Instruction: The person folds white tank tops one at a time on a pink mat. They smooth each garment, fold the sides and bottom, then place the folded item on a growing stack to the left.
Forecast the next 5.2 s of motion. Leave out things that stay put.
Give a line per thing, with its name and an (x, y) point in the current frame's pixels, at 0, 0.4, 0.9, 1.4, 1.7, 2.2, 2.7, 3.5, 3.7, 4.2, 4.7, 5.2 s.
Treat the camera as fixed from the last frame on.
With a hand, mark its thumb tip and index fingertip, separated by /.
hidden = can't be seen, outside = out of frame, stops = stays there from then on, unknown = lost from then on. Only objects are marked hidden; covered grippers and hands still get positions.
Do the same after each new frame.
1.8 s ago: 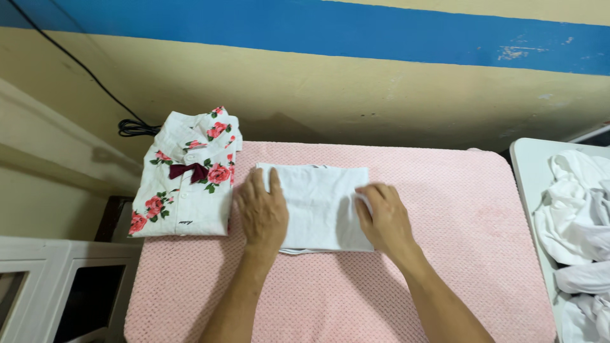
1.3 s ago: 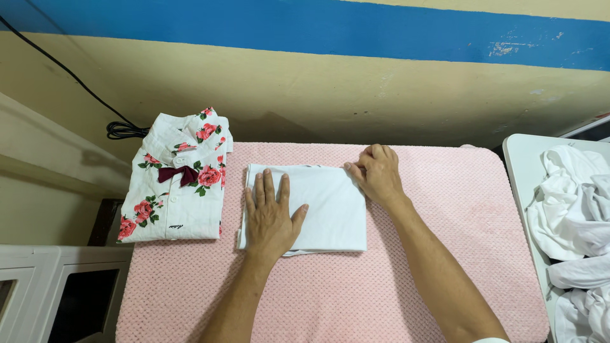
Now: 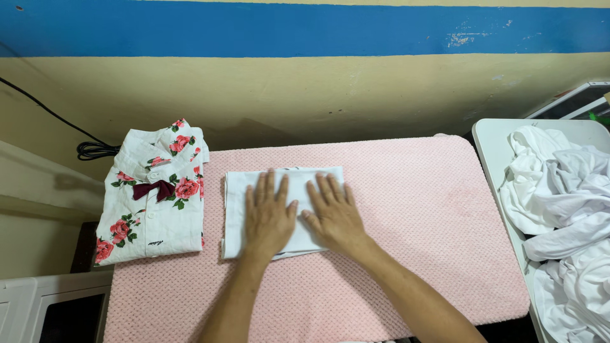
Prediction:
folded white tank top: (284, 212) (284, 212) (292, 197) (311, 162) (311, 217) (313, 218) (297, 210) (167, 199) (166, 196) (165, 175) stops
left hand: (296, 200)/(283, 174) (305, 184)/(299, 159) (332, 155)/(329, 146) (273, 216)/(271, 206) (272, 284)/(278, 270) (282, 168)/(272, 160) (261, 180)/(257, 174) (130, 154)/(114, 151) (116, 150)/(109, 146) (210, 178)/(187, 160) (396, 202)/(394, 186) (501, 239)/(498, 228)
right hand: (304, 208)/(311, 181) (345, 218)/(361, 195) (339, 208)/(344, 206) (365, 202)/(362, 196) (358, 273)/(349, 261) (334, 165)/(339, 156) (329, 165)/(331, 162) (192, 144)/(198, 146) (195, 140)/(200, 145) (227, 190)/(236, 168) (421, 198)/(422, 189) outside

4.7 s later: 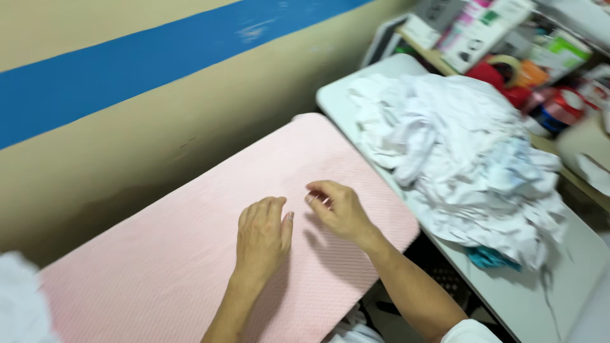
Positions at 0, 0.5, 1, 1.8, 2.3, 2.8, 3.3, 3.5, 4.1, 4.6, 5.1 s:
white tank top: (448, 112) (448, 112) (453, 117) (474, 103) (351, 179) (250, 253) (243, 243) (260, 225) (221, 232) (215, 233) (221, 226)
left hand: (290, 214)/(282, 200) (384, 196)/(379, 187) (442, 190)/(438, 182) (480, 101)/(486, 116) (368, 161)/(373, 166) (191, 261)/(173, 251) (138, 288)/(142, 271) (152, 274)/(161, 264) (219, 301)/(217, 281) (225, 264)/(238, 266) (245, 270)/(233, 253)
right hand: (310, 197)/(308, 187) (500, 150)/(519, 150) (472, 116)/(484, 107) (510, 119)/(504, 115) (387, 170)/(399, 143) (257, 202)/(257, 214) (296, 214)/(284, 209) (312, 158)/(288, 154) (260, 261)/(257, 259) (238, 240)/(233, 228) (252, 228)/(243, 222)

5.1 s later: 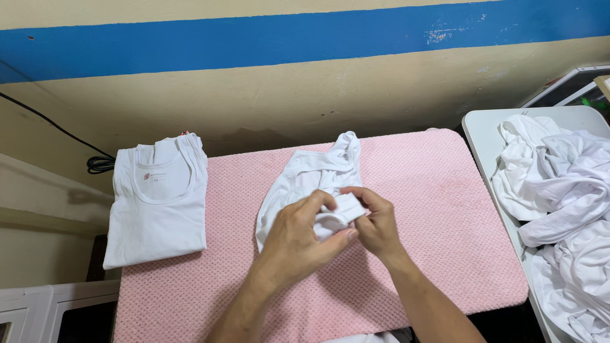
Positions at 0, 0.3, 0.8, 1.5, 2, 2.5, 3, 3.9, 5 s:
white tank top: (310, 191) (323, 203) (312, 228) (305, 214) (309, 217) (327, 193) (310, 205) (322, 203) (270, 209)
left hand: (340, 233)/(333, 214) (296, 204)/(307, 188) (292, 213)/(299, 201) (296, 193)/(302, 179) (291, 226)/(293, 201) (241, 182)/(246, 177) (267, 179)/(290, 171) (268, 197)/(275, 184) (204, 179)/(224, 173)
right hand: (349, 203)/(343, 194) (346, 217)/(347, 207) (330, 236)/(325, 220) (348, 192)/(345, 186) (385, 185)/(376, 197) (441, 188)/(435, 169) (340, 227)/(342, 212) (386, 158)/(385, 145) (364, 195)/(358, 203)

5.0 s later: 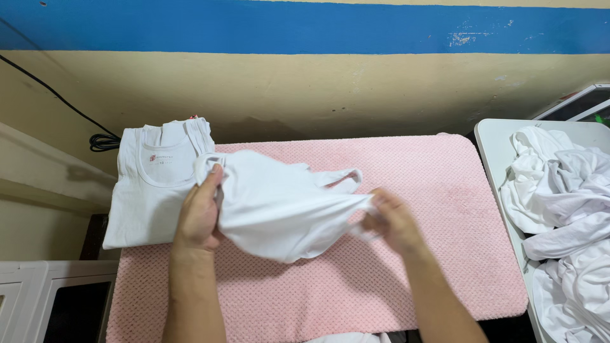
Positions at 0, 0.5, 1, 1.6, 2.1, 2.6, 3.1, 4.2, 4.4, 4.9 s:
white tank top: (281, 205) (322, 207) (344, 202) (309, 118) (341, 223) (345, 227) (342, 231) (341, 232) (343, 208) (352, 125)
left hand: (219, 168)/(239, 163) (267, 179)/(283, 191) (317, 214)/(305, 184) (194, 90)/(183, 92) (350, 311)/(344, 298) (275, 179)/(270, 163) (246, 198)/(243, 188) (309, 179)/(298, 180) (300, 134)/(293, 140) (280, 154)/(271, 159)
right hand: (375, 199)/(368, 207) (389, 190)/(393, 186) (346, 229)/(337, 225) (461, 92)/(456, 77) (445, 213)/(432, 202) (424, 222)/(444, 212) (454, 206)/(460, 206) (439, 208)/(437, 201) (456, 178)/(451, 168) (489, 177)/(490, 161)

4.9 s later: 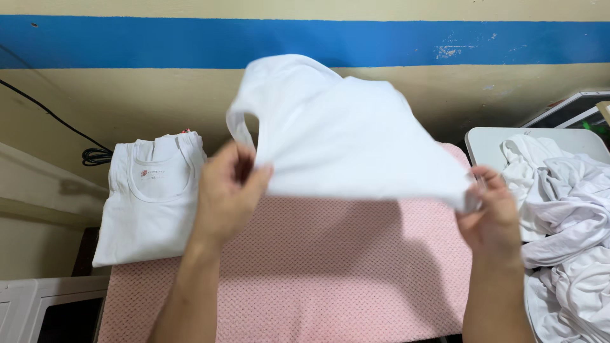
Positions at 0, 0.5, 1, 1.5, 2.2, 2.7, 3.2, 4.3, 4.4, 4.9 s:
white tank top: (338, 138) (339, 211) (339, 219) (331, 216) (322, 222) (326, 232) (334, 233) (336, 230) (337, 230) (331, 226)
left hand: (267, 170)/(258, 175) (278, 244)/(275, 248) (248, 233)/(241, 220) (209, 204)/(204, 198) (278, 279)/(272, 259) (250, 167)/(240, 153) (214, 169)/(210, 163) (228, 175)/(223, 168) (226, 172)/(223, 164) (241, 186)/(238, 179)
right hand: (476, 187)/(476, 171) (417, 256)/(419, 256) (421, 274)/(428, 277) (434, 273)/(432, 272) (412, 266)/(418, 267) (380, 183)/(387, 160) (429, 156)/(419, 157) (417, 157)/(426, 148) (386, 157)/(390, 149) (250, 192)/(249, 180)

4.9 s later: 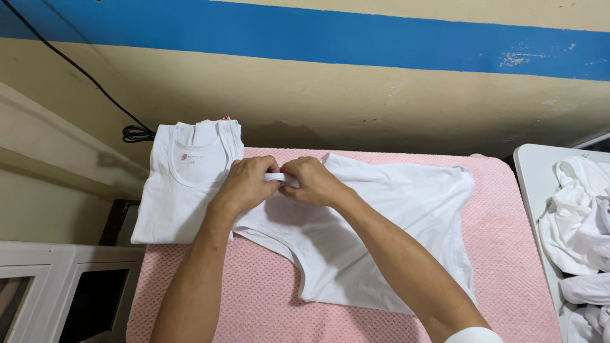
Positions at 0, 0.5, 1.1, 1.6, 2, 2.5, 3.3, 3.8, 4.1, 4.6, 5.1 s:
white tank top: (362, 233) (361, 233) (362, 234) (362, 233) (364, 232) (363, 236) (363, 227) (375, 230) (374, 229) (394, 229) (386, 236)
left hand: (276, 182)/(272, 174) (265, 144)/(267, 149) (274, 149)/(269, 158) (262, 157)/(260, 155) (262, 164)/(263, 146) (252, 162)/(254, 158) (292, 169)/(291, 154) (454, 166)/(454, 160) (460, 138)/(462, 138) (476, 113)/(481, 117) (455, 133)/(441, 131)
right hand: (284, 188)/(284, 176) (304, 170)/(304, 173) (297, 156)/(295, 165) (300, 166)/(305, 174) (302, 170)/(302, 171) (306, 164)/(303, 164) (450, 212)/(448, 207) (463, 323)/(478, 322) (480, 324)/(480, 328) outside (493, 331)/(485, 313)

